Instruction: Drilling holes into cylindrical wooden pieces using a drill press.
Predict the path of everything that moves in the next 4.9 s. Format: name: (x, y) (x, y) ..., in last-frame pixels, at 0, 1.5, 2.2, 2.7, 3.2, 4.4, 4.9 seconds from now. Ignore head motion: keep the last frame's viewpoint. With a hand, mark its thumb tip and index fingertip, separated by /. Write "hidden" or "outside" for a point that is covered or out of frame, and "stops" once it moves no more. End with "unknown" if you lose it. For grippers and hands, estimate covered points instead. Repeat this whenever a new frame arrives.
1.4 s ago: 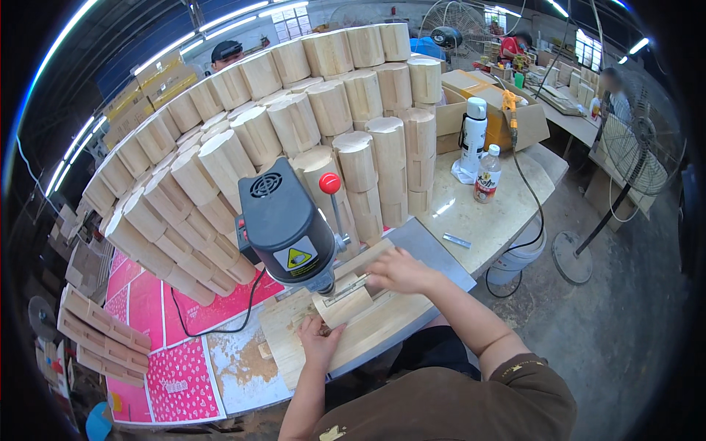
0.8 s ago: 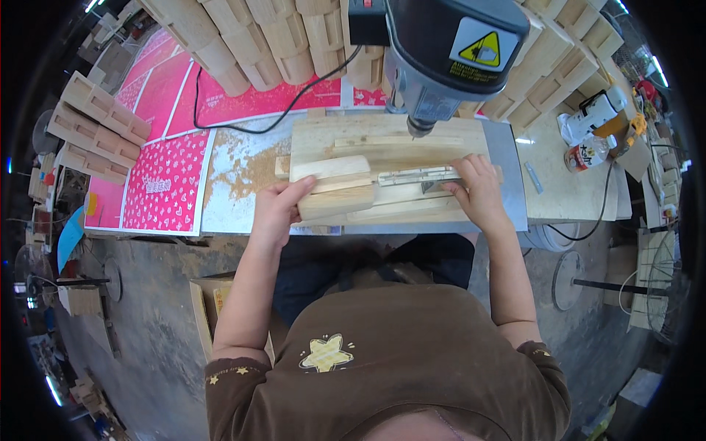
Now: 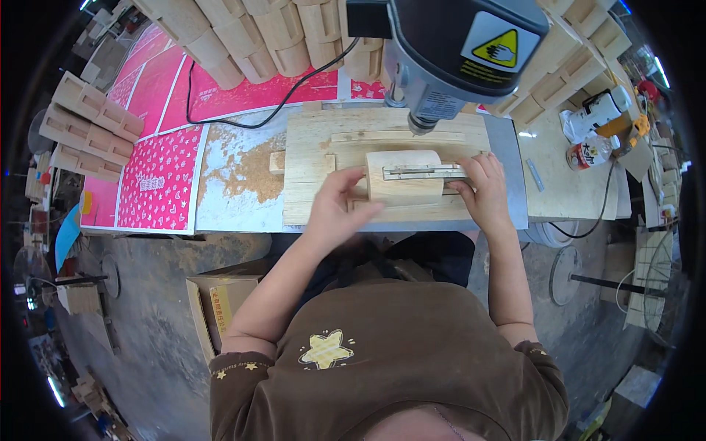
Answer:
slotted wooden cylinder: (404, 178) (388, 147) (415, 148) (406, 150) (419, 151) (190, 193) (176, 183)
wooden sliding jig with metal guide: (441, 184) (434, 159) (459, 158) (459, 154) (462, 160) (400, 210) (404, 201)
drill press feed lever with red knob: hidden (491, 136) (560, 38) (498, 132) hidden hidden hidden
left hand: (370, 192)/(357, 168) (368, 185)/(356, 154) (390, 183)/(383, 151) (393, 182)/(384, 150) (395, 181)/(387, 152) (185, 213)/(171, 200) (199, 191)/(171, 186)
right hand: (453, 183)/(461, 164) (478, 153)/(472, 146) (547, 16)/(531, 21) (478, 155)/(472, 149) (520, 7)/(519, 3) (448, 211)/(450, 195) (453, 209)/(456, 191)

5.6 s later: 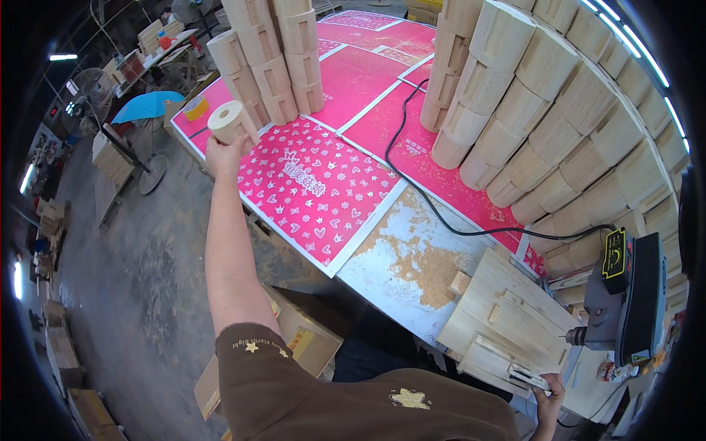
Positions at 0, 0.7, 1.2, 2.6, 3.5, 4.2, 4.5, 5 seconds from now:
slotted wooden cylinder: (233, 127) (208, 16) (219, 20) (229, 22) stops
slotted wooden cylinder: (501, 35) (501, 35) (501, 35) (527, 287) (522, 351) (523, 322) stops
wooden sliding jig with metal guide: (510, 369) (517, 381) (510, 384) (511, 367) (534, 362) (540, 340) stops
drill press feed lever with red knob: hidden hidden hidden (643, 299) hidden hidden (653, 291) (574, 347)
left hand: (246, 136)/(222, 135) (215, 19)/(191, 27) (223, 23)/(206, 24) (497, 308)/(533, 257) (496, 363)/(509, 330) (489, 336)/(504, 313) (493, 335)/(510, 311) (493, 333)/(507, 316)
right hand: (532, 391)/(541, 381) (536, 401)/(540, 388) (532, 409)/(536, 394) (532, 385)/(542, 373) (542, 367)/(555, 356) (615, 336)/(631, 322) (658, 313)/(656, 299) (571, 362)/(575, 356)

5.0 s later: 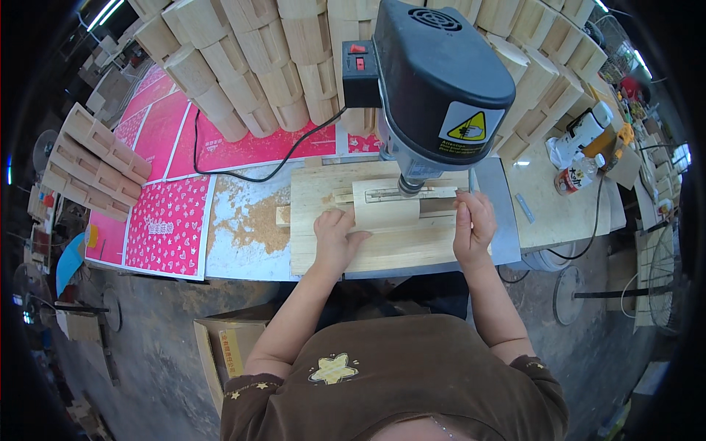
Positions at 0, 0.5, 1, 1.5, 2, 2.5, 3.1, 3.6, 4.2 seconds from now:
slotted wooden cylinder: (386, 204) (407, 200) (400, 198) (399, 200) (395, 195) (338, 243) (392, 238) (395, 236) (399, 241)
wooden sliding jig with metal guide: (426, 205) (449, 204) (443, 201) (441, 203) (439, 204) (410, 244) (430, 243) stops
drill press feed lever with red knob: (472, 185) (494, 57) (477, 173) (503, 142) (489, 58) hidden hidden hidden hidden
left hand: (366, 233)/(360, 210) (387, 233)/(381, 206) (382, 229)/(377, 207) (383, 231)/(377, 208) (380, 224)/(375, 207) (315, 240)/(309, 254) (375, 248)/(366, 249) (359, 205)/(385, 194) (310, 233)/(299, 220)
right hand: (460, 204)/(457, 196) (488, 48)/(495, 68) (479, 195)/(476, 196) (496, 126)/(499, 132) (449, 197)/(450, 181) (448, 232)/(450, 219) (440, 241)/(443, 226) (445, 240)/(451, 226) (447, 243)/(451, 228)

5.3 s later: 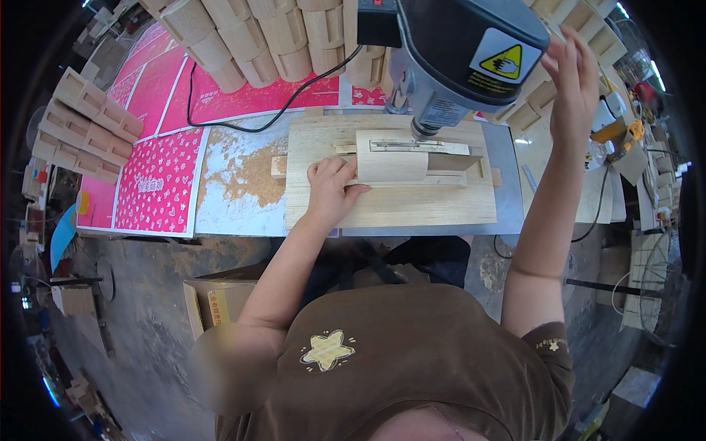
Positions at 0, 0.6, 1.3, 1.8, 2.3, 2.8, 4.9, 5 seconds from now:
slotted wooden cylinder: (392, 155) (389, 157) (415, 157) (415, 159) (419, 157) (356, 180) (388, 155) (384, 156)
wooden sliding jig with metal guide: (435, 162) (431, 163) (456, 164) (454, 164) (459, 164) (427, 188) (430, 163) (427, 162)
drill press feed lever with red knob: (548, 50) (493, 134) (488, 137) (484, 139) hidden hidden (534, 81) (517, 113)
left hand: (363, 190)/(361, 160) (362, 189)/(360, 162) (386, 189)/(384, 159) (386, 190)/(384, 159) (400, 187)/(388, 158) (330, 205)/(316, 192) (367, 190)/(355, 157) (366, 191)/(353, 158)
right hand: (563, 44)/(555, 29) (488, 157)/(481, 146) (520, 12)/(521, 17) (473, 156)/(469, 150) (521, 20)/(522, 22) (469, 185)/(472, 170) (537, 55)/(529, 54) (531, 104)/(523, 111)

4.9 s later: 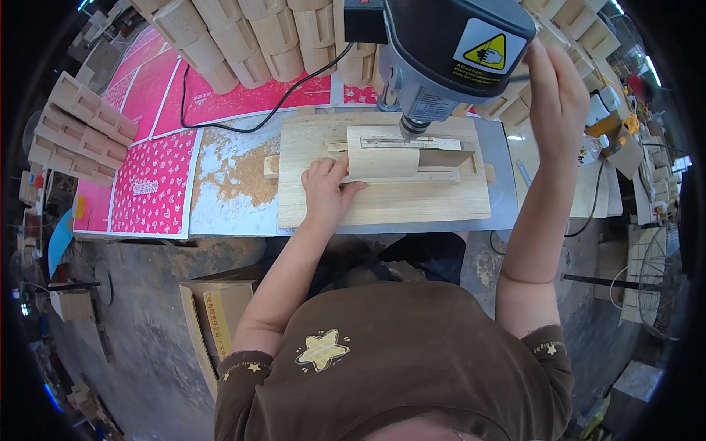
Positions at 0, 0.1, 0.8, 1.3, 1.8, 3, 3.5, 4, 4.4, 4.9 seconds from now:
slotted wooden cylinder: (383, 152) (379, 153) (377, 155) (404, 153) (405, 153) (202, 190) (153, 205) (120, 190) (110, 187) (105, 180)
wooden sliding jig with metal guide: (425, 159) (422, 159) (421, 159) (447, 157) (447, 157) (412, 213) (418, 206) (436, 205) (442, 216) (433, 219)
drill press feed lever with red knob: (529, 75) (513, 107) (512, 96) (513, 99) (480, 130) hidden hidden hidden hidden hidden
left hand: (362, 187)/(349, 154) (360, 188)/(347, 155) (361, 187)/(351, 166) (380, 183)/(371, 152) (381, 184)/(373, 151) (195, 201)/(181, 189) (170, 205)/(138, 212) (131, 189)/(122, 195) (117, 186)/(107, 197) (179, 70)/(153, 69)
right hand: (531, 47)/(523, 46) (525, 96)/(518, 104) (519, 80)/(514, 81) (526, 86)/(518, 96) (470, 153)/(468, 152) (461, 211)/(462, 193) (467, 211)/(467, 192) (479, 222)/(483, 205) (479, 228)/(481, 211) (473, 229)/(476, 218)

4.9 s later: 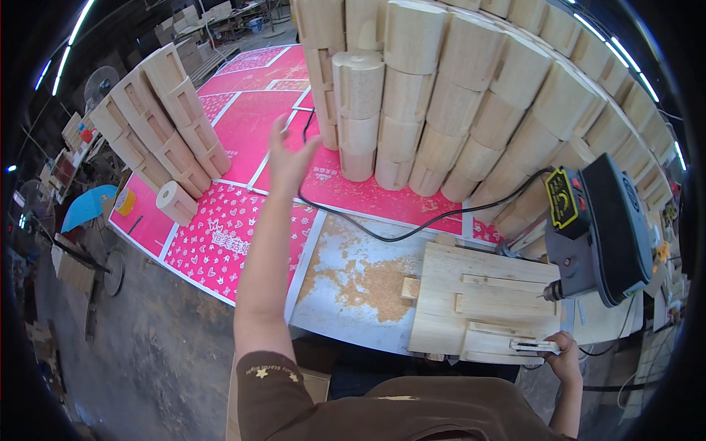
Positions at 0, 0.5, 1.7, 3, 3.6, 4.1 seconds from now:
slotted wooden cylinder: (359, 85) (354, 78) (493, 339) (502, 297) (494, 298) (494, 298)
wooden sliding jig with metal guide: (512, 346) (503, 340) (514, 328) (520, 297) (507, 295) (508, 294)
drill press feed lever with red knob: hidden hidden hidden (631, 227) (579, 287) (607, 264)
left hand: (321, 137)/(284, 116) (364, 102)/(328, 72) (456, 349)/(473, 302) (463, 316)/(466, 297) (458, 317)/(459, 303) (458, 317)/(457, 303)
right hand: (541, 355)/(546, 347) (533, 352)/(540, 341) (539, 330)/(544, 316) (636, 213)/(636, 197) (569, 312)/(572, 304) (614, 256)/(609, 263)

